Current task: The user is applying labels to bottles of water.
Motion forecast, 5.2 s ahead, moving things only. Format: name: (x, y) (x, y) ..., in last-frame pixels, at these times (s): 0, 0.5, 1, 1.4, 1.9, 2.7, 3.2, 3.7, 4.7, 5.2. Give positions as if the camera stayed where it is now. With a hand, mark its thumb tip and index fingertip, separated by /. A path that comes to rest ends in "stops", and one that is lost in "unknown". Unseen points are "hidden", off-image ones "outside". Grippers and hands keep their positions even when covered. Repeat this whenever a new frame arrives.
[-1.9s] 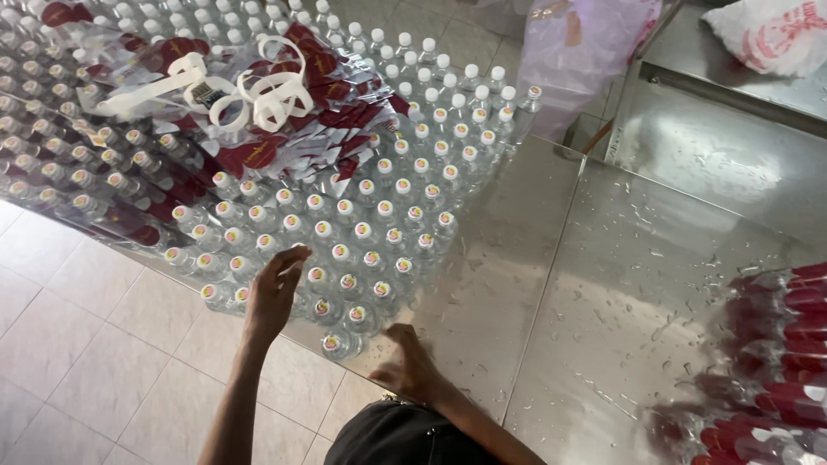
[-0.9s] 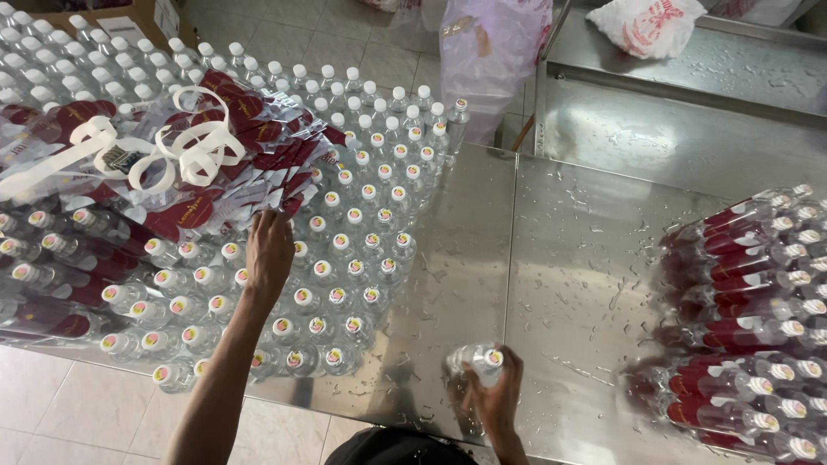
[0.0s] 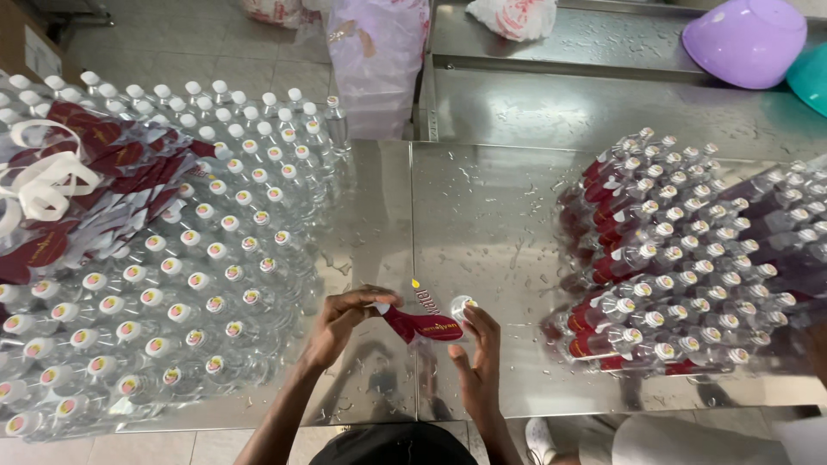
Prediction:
clear water bottle with white cap: (459, 314) (459, 314) (459, 314) (463, 308) (460, 318) (459, 320) (549, 325) (580, 325) stops
clear water bottle with white cap: (289, 249) (289, 249) (289, 249) (289, 249) (289, 249) (289, 249) (289, 249) (289, 249) (369, 313) (375, 320)
maroon and clear label sleeve: (421, 319) (457, 332) (462, 302) (463, 311) (460, 323) (458, 326) (540, 328) (567, 327) stops
maroon and clear label sleeve: hidden hidden hidden hidden hidden hidden hidden hidden (224, 232) (320, 309)
left hand: (364, 321)/(393, 307) (436, 341)/(402, 289) (472, 330)/(456, 283) (465, 332)/(452, 291) (460, 338)/(451, 296) (455, 316)/(459, 300) (473, 338)/(474, 320) (244, 345)/(255, 325) (178, 230)/(182, 219) (309, 296)/(305, 310)
right hand: (456, 352)/(468, 317) (475, 347)/(485, 328) (489, 316)/(489, 299) (459, 329)/(482, 302) (452, 336)/(477, 307) (443, 337)/(471, 313) (525, 329)/(578, 329) (404, 321)/(420, 298) (359, 334)/(380, 304) (428, 340)/(420, 323)

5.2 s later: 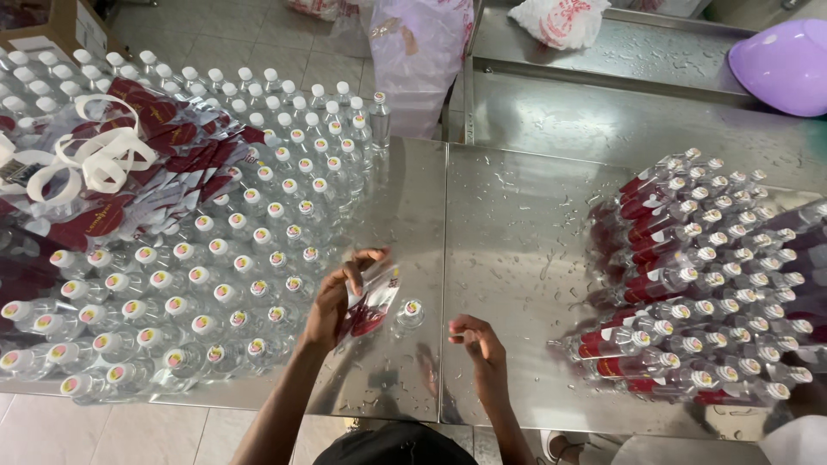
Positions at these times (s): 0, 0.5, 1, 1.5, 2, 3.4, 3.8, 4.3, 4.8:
clear water bottle with white cap: (408, 316) (408, 316) (408, 316) (408, 316) (411, 317) (408, 322) (446, 330) (594, 376) (612, 339)
maroon and clear label sleeve: (371, 304) (406, 349) (411, 319) (405, 312) (411, 317) (408, 329) (444, 337) (580, 374) (597, 339)
left hand: (360, 290)/(357, 304) (381, 340)/(388, 312) (411, 361)/(397, 321) (410, 342)/(404, 310) (411, 338)/(399, 297) (391, 316)/(400, 303) (431, 326)/(441, 309) (483, 361)/(489, 352) (455, 363)/(461, 356)
right hand: (469, 344)/(458, 327) (421, 366)/(429, 339) (429, 333)/(428, 307) (411, 333)/(422, 299) (405, 335)/(417, 307) (389, 341)/(404, 315) (422, 342)/(447, 323) (561, 374)/(598, 383) (577, 334)/(640, 348)

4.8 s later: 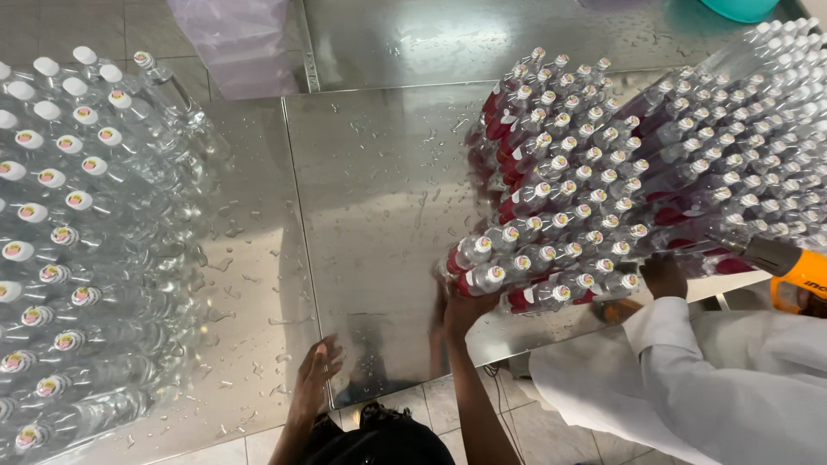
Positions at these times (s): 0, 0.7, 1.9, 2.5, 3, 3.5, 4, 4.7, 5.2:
clear water bottle with white cap: (481, 279) (470, 255) stops
clear water bottle with white cap: (114, 301) (114, 301) (243, 325) (199, 340) (199, 340) (199, 340) (220, 321) (222, 332) (226, 330)
maroon and clear label sleeve: (469, 282) (459, 260) stops
maroon and clear label sleeve: hidden hidden outside (195, 389) (212, 318) (232, 324) (241, 313) (242, 332) (243, 331)
left hand: (323, 356)/(338, 340) (125, 409)/(157, 382) outside (145, 367)/(170, 356) (199, 371)/(191, 334) (223, 351)/(211, 315) (233, 351)/(222, 313) (203, 339)/(224, 307) (204, 336)/(229, 306)
right hand: (448, 283)/(508, 280) (291, 326)/(312, 293) (227, 363)/(277, 302) (222, 401)/(231, 361) (234, 338)/(240, 311) (234, 335)/(238, 307) (227, 350)/(252, 301) (230, 353)/(247, 319) (228, 351)/(243, 317)

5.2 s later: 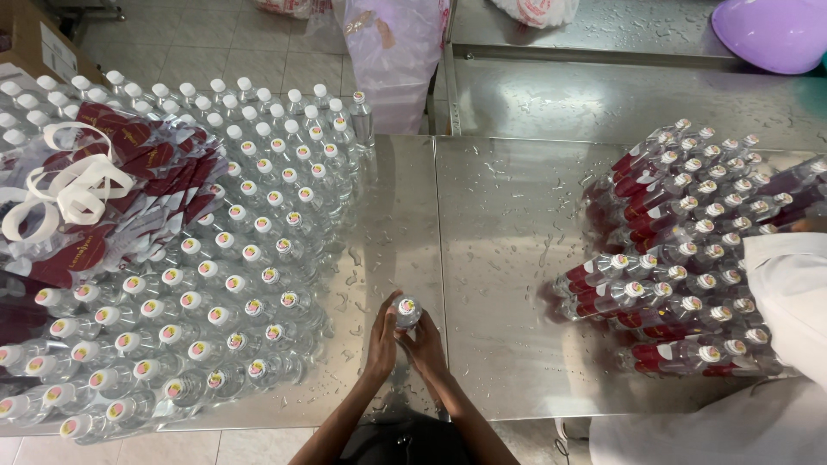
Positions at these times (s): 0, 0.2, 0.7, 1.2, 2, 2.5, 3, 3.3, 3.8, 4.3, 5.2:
clear water bottle with white cap: (407, 315) (406, 315) (406, 324) (502, 329) (610, 317) stops
clear water bottle with white cap: (296, 307) (296, 307) (296, 307) (296, 307) (296, 307) (298, 306) (375, 306) (409, 303) stops
maroon and clear label sleeve: (407, 322) (406, 322) (405, 329) (496, 337) (598, 322) stops
maroon and clear label sleeve: hidden hidden hidden hidden hidden (62, 252) (110, 263) (298, 273) (403, 329) (407, 349) (398, 307)
left hand: (392, 316)/(403, 297) (389, 317)/(404, 297) (391, 320)/(406, 302) (458, 338)/(461, 312) (177, 299)/(181, 279) (78, 287)/(63, 240) (107, 285)/(110, 278) (286, 315)/(294, 304) (390, 390)/(395, 356) (391, 359)/(373, 326) (393, 330)/(386, 311)
right hand: (392, 336)/(404, 311) (390, 336)/(405, 310) (391, 342)/(405, 315) (478, 344)/(497, 326) (455, 316)/(489, 299) (300, 334)/(300, 299) (370, 330)/(384, 305) (414, 330)/(432, 304) (411, 354)/(416, 332) (422, 347)/(422, 326) (415, 324)/(422, 307)

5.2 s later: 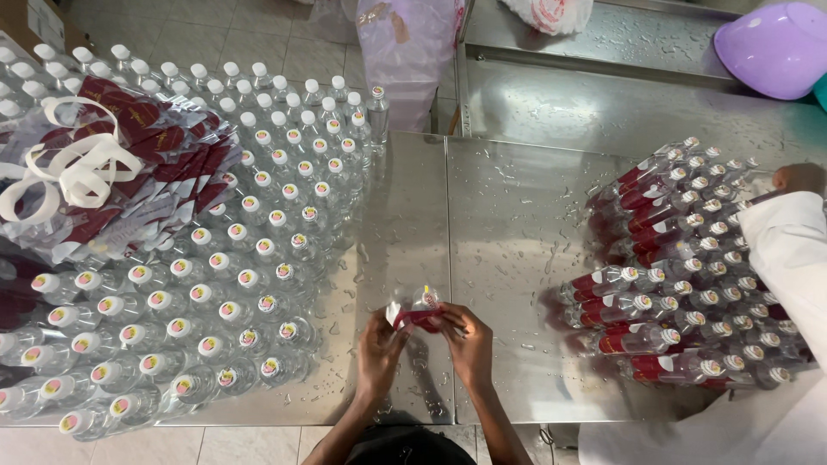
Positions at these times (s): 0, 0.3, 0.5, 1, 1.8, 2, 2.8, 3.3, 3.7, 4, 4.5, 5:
maroon and clear label sleeve: (416, 311) (413, 303) (421, 292) (427, 285) (431, 283) (436, 284) (434, 262) (435, 254) (430, 254) (435, 251) (436, 261) (444, 284)
left hand: (411, 334)/(403, 315) (422, 319)/(416, 291) (425, 317)/(409, 286) (412, 310)/(407, 291) (423, 310)/(409, 282) (422, 311)/(410, 283) (417, 288)/(413, 274) (409, 276)/(407, 267) (411, 275)/(405, 269) (416, 276)/(408, 270) (422, 298)/(411, 280) (424, 314)/(419, 290)
right hand: (433, 329)/(439, 312) (441, 306)/(440, 287) (444, 294)/(444, 277) (438, 290)/(433, 279) (438, 293)/(440, 280) (441, 294)/(443, 282) (446, 287)/(443, 276) (450, 276)/(444, 268) (446, 280)/(441, 269) (435, 287)/(444, 267) (438, 296)/(439, 279) (444, 310)/(439, 294)

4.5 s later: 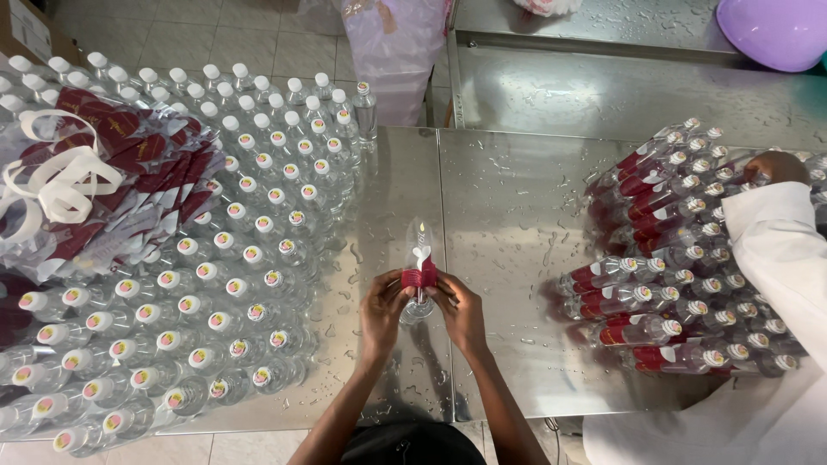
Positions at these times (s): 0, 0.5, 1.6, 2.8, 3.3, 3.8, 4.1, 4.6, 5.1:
clear water bottle with white cap: (417, 306) (417, 306) (418, 309) (443, 316) (615, 349) (605, 308) hidden hidden hidden
clear water bottle with white cap: (287, 345) (287, 345) (287, 345) (287, 345) (287, 345) (287, 345) (287, 345) (333, 330) (423, 309)
maroon and clear label sleeve: (420, 266) (429, 290) (422, 314) (447, 323) (603, 352) (588, 313) hidden hidden hidden
maroon and clear label sleeve: hidden hidden hidden hidden hidden hidden hidden (111, 230) (135, 224)
left hand: (414, 299)/(403, 280) (418, 315)/(411, 290) (402, 328)/(406, 291) (420, 303)/(430, 287) (438, 360)/(448, 349) (216, 335)/(230, 319) (104, 268)/(104, 240) (143, 240)/(129, 220) (139, 235)/(135, 223)
right hand: (431, 296)/(431, 278) (437, 310)/(432, 294) (416, 326)/(428, 306) (409, 326)/(430, 307) (561, 342)/(601, 347) unknown

